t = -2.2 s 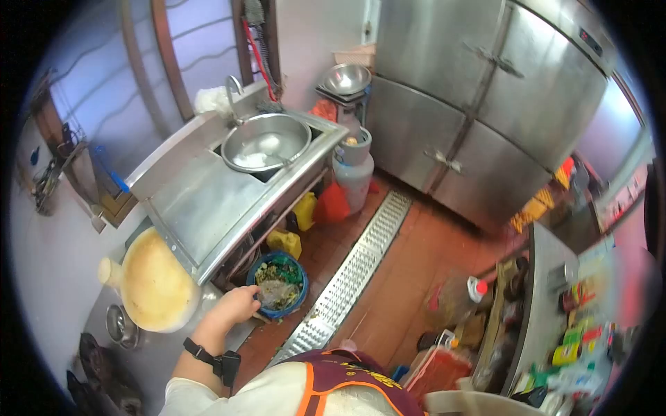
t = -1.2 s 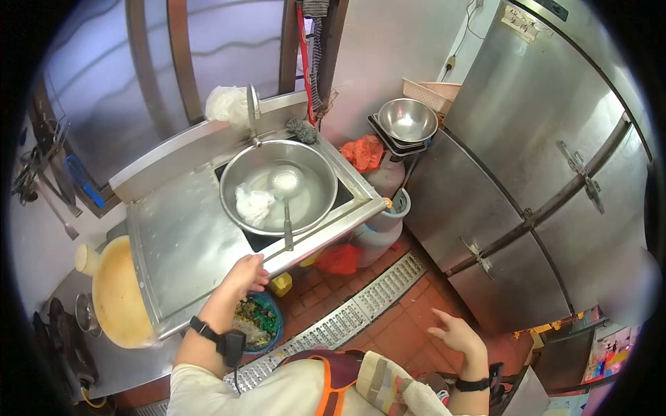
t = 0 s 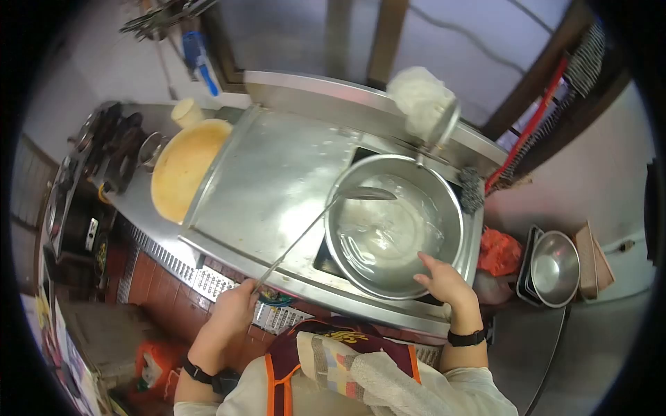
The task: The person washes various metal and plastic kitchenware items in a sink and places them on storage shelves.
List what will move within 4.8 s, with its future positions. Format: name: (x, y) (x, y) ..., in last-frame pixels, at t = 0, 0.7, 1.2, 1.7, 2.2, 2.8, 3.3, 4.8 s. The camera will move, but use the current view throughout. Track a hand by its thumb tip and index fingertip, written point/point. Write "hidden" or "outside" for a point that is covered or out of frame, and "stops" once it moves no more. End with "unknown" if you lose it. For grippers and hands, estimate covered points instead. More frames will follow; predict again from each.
perforated steel skimmer: (328, 211) (119, 285) (97, 272) (91, 282) (64, 227) (50, 183) (49, 171) (47, 175)
left hand: (256, 296)/(256, 289) (144, 371)/(147, 368) (117, 329)/(119, 323) (93, 323)/(94, 321) (70, 294)/(71, 292) (75, 277)/(76, 277) (66, 257)/(67, 257) (70, 254)/(73, 257)
right hand: (419, 278)/(424, 255) (160, 354)/(155, 338) (112, 321)/(113, 320) (100, 288)/(102, 292) (73, 229)/(76, 233) (61, 181)/(61, 183) (59, 167)/(60, 169) (60, 174)/(63, 167)

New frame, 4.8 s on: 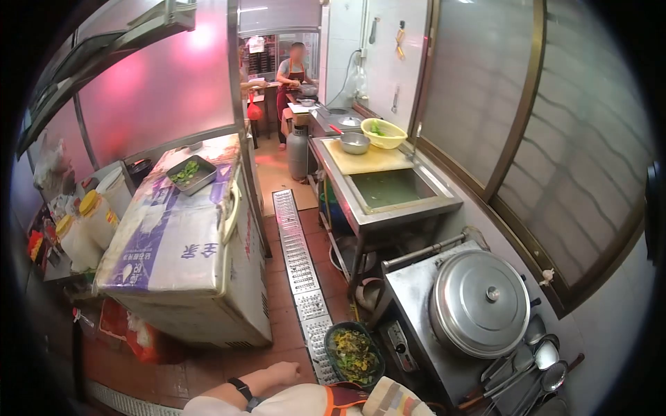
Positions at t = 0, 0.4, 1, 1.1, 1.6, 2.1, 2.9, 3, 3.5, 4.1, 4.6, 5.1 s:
left hand: (293, 374)/(291, 370) (198, 362)/(199, 359) (115, 404)/(117, 403) unknown
right hand: (508, 402)/(516, 406) (415, 306)/(425, 293) (228, 256)/(231, 242) unknown

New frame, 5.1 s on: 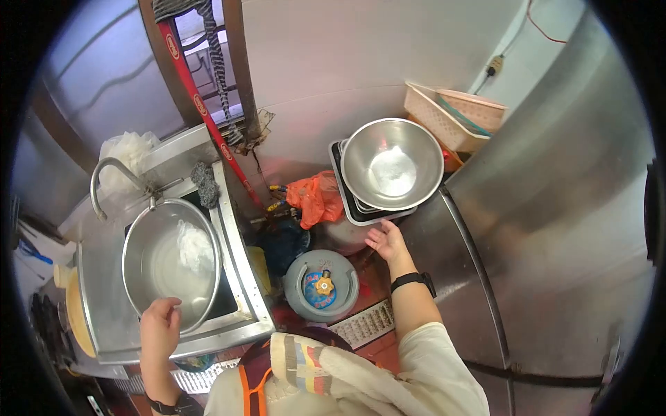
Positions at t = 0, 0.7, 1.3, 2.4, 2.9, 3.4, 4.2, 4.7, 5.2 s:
steel mixing bowl: (392, 164) (392, 164) (375, 186) (187, 260) (110, 287) (81, 285) (55, 316) (58, 311) (118, 264)
stack of rectangular metal trays: (369, 189) (365, 186) (350, 211) (202, 319) (171, 332) (157, 288) (123, 278) (95, 278) (95, 278)
white dishcloth: (194, 246) (194, 246) (194, 246) (194, 246) (194, 246) (194, 246) (194, 246) (194, 246) (201, 270)
left hand: (175, 312)/(176, 304) (160, 344)/(158, 337) (177, 350)/(176, 343) (125, 304)/(136, 302) (108, 308)/(110, 306) (87, 321)/(88, 318) (77, 360)/(76, 356) (84, 343)/(83, 337) (128, 276)/(128, 272)
right hand: (382, 221)/(381, 225) (377, 212)/(376, 205) (377, 235)/(375, 229) (241, 280)/(238, 279) (177, 291)/(180, 294) (186, 293)/(183, 291) (122, 284)/(124, 277) (128, 257)/(132, 259) (193, 271)/(197, 256)

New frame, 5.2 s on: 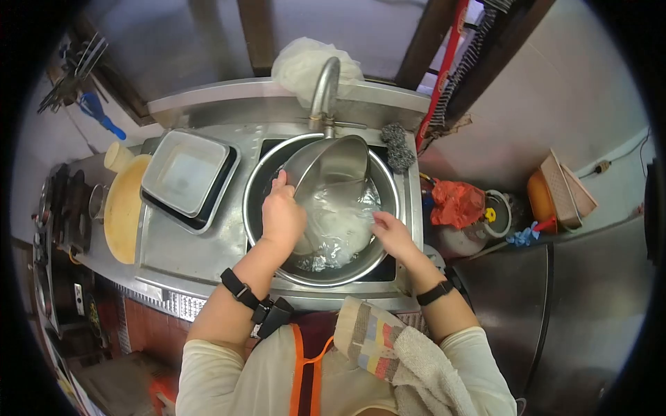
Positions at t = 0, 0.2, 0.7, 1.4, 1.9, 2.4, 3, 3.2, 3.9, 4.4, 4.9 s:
steel mixing bowl: (325, 189) (326, 212) (321, 206) (316, 199) (321, 208) (320, 205) (318, 204) (329, 198) (325, 219) (325, 218) (297, 200)
white dishcloth: (346, 224) (337, 226) (324, 210) (298, 246) (341, 172) (349, 209) (340, 236) (346, 230) (388, 189) (388, 183) (370, 184)
left hand: (292, 202)/(293, 198) (276, 207)/(277, 204) (274, 224)/(272, 221) (274, 214)/(280, 202) (273, 210)/(285, 196) (279, 211)/(283, 192) (270, 205)/(268, 201) (283, 206)/(282, 192) (285, 197)/(280, 212) (274, 201)/(272, 214) (225, 188)/(240, 190)
right hand: (370, 227)/(374, 213) (353, 245)/(362, 231) (328, 231)/(342, 209) (285, 241)/(285, 239) (345, 189)/(347, 190) (354, 229)/(354, 226) (351, 257)/(351, 245) (342, 243)/(349, 234) (387, 181)/(376, 182) (399, 176)/(393, 172) (325, 237)/(326, 226)

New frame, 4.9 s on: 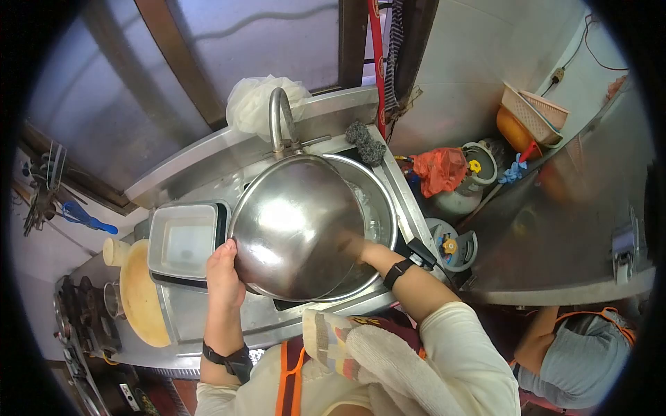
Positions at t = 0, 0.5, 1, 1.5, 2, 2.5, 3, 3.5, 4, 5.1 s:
steel mixing bowl: (297, 228) (291, 233) (312, 224) (334, 238) (293, 235) (258, 236) (258, 240) (270, 243) stops
white dishcloth: (357, 185) (339, 197) (312, 216) (361, 187) (354, 221) (349, 213) (341, 201) (318, 176) (296, 183) (344, 192)
left hand: (230, 242)/(243, 239) (231, 257)/(243, 256) (270, 249)/(275, 257) (251, 256)/(262, 255) (215, 269)/(228, 259) (188, 280)/(197, 272) (193, 278)/(205, 268) (202, 282)/(219, 276) (205, 278)/(220, 276) (202, 280)/(213, 271)
right hand: (334, 250)/(330, 240) (346, 254)/(340, 243) (318, 238)/(316, 208) (360, 180)/(361, 171) (337, 226)/(324, 229) (333, 266)/(329, 254) (338, 196)/(336, 172) (315, 171)/(305, 157) (312, 203)/(298, 181) (352, 187)/(344, 187)

